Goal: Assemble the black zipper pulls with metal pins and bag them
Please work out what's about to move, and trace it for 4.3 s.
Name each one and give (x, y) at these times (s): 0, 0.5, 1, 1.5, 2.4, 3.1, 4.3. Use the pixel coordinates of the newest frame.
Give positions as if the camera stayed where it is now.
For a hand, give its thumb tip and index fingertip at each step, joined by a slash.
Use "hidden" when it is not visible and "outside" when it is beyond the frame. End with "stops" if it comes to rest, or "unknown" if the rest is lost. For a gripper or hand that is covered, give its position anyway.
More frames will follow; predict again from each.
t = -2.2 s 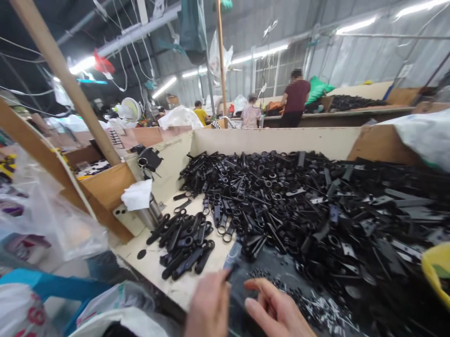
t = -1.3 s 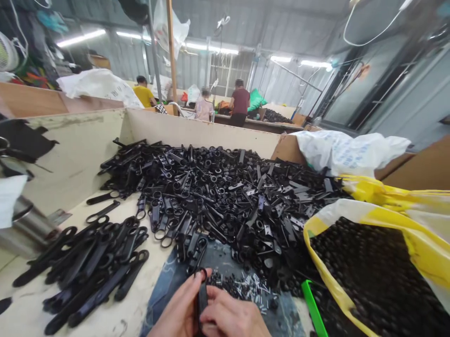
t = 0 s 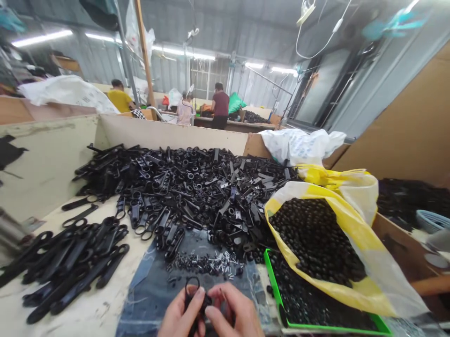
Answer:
black zipper pull: (193, 301) outside outside outside outside (186, 321) (187, 309)
thin black-handled pick tool: hidden hidden hidden hidden outside (222, 305) (217, 291)
right hand: (206, 304)/(206, 298) (222, 336)/outside outside outside outside (194, 308)/(192, 299) (198, 300)/(188, 290)

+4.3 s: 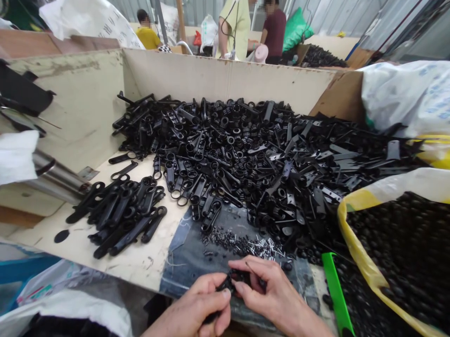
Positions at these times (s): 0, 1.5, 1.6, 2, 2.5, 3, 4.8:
black zipper pull: (225, 288) (197, 250) (194, 250) (191, 254) (199, 270) (195, 280) hidden
thin black-handled pick tool: (262, 284) hidden hidden hidden (242, 296) (252, 286) hidden
left hand: (232, 290)/(233, 287) (191, 255)/(197, 255) (189, 255)/(195, 254) (189, 257)/(195, 261) (219, 265)/(218, 277) (216, 279)/(217, 287) unknown
right hand: (238, 285)/(226, 269) (215, 252)/(209, 256) (212, 252)/(207, 257) (222, 254)/(221, 260) (229, 273)/(229, 250) (222, 277)/(220, 270) unknown

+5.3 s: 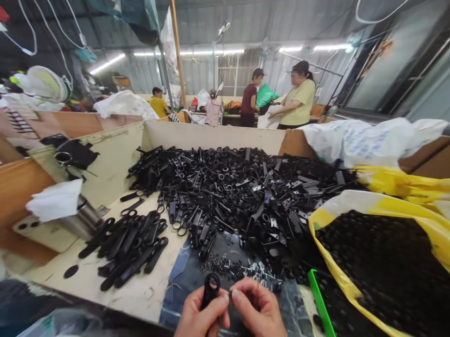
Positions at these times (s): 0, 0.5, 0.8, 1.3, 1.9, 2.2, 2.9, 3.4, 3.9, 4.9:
black zipper pull: (210, 293) (210, 291) (211, 288) (216, 291) (218, 320) (218, 319) (197, 294) (202, 304) (207, 294) (215, 299)
thin black-handled pick tool: hidden (256, 298) (256, 300) hidden hidden hidden (248, 301) (245, 306) (251, 308) hidden
left hand: (228, 289)/(227, 300) (229, 287)/(228, 301) (230, 283)/(229, 296) (231, 283)/(228, 301) (202, 323)/(218, 310) (201, 319)/(217, 313) (214, 288)/(217, 302) (219, 300)/(215, 325) (222, 290)/(220, 315) unknown
right hand: (235, 290)/(229, 295) (235, 291)/(231, 299) (232, 287)/(230, 292) (236, 298)/(230, 288) (234, 298)/(230, 305) (241, 292)/(235, 298) (226, 291)/(221, 295) (222, 300)/(217, 308) (225, 301)/(221, 300) (226, 299)/(222, 299)

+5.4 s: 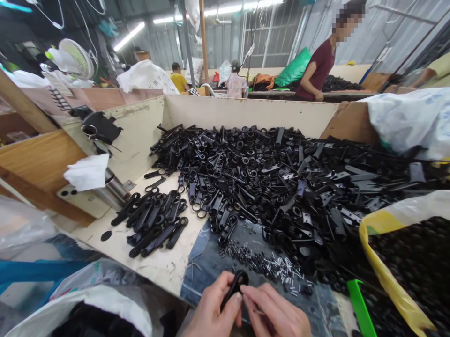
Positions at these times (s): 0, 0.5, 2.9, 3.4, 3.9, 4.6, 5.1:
black zipper pull: (235, 288) (232, 282) (233, 280) (230, 268) (221, 265) (200, 290) (212, 284)
small metal pin: hidden hidden hidden hidden hidden (227, 259) (233, 268)
left hand: (242, 291)/(241, 294) (238, 282)/(240, 283) (228, 276)/(233, 271) (221, 277)/(227, 255) (217, 270)/(221, 255) (211, 285)/(211, 285) unknown
right hand: (250, 298)/(240, 291) (256, 301)/(244, 291) (251, 305)/(233, 279) (253, 290)/(237, 277) (264, 281)/(248, 273) (237, 270)/(231, 277) unknown

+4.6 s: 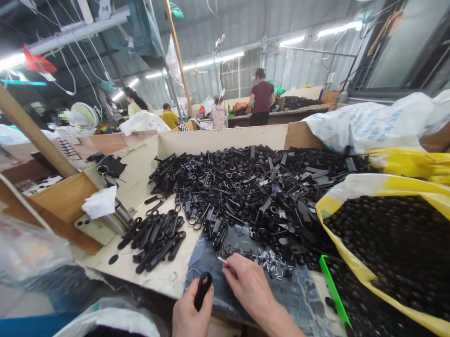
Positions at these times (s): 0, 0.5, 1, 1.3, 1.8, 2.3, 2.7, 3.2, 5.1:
black zipper pull: (202, 290) (211, 281) (219, 272) (218, 276) (221, 279) (224, 276) (225, 279) (230, 286) (226, 277)
thin black-handled pick tool: hidden hidden (267, 284) (257, 280) (254, 282) (257, 283) (259, 285) (257, 285) hidden
small metal pin: (221, 259) (226, 265) (232, 271) (235, 276) (234, 278) (238, 278) hidden hidden (231, 276)

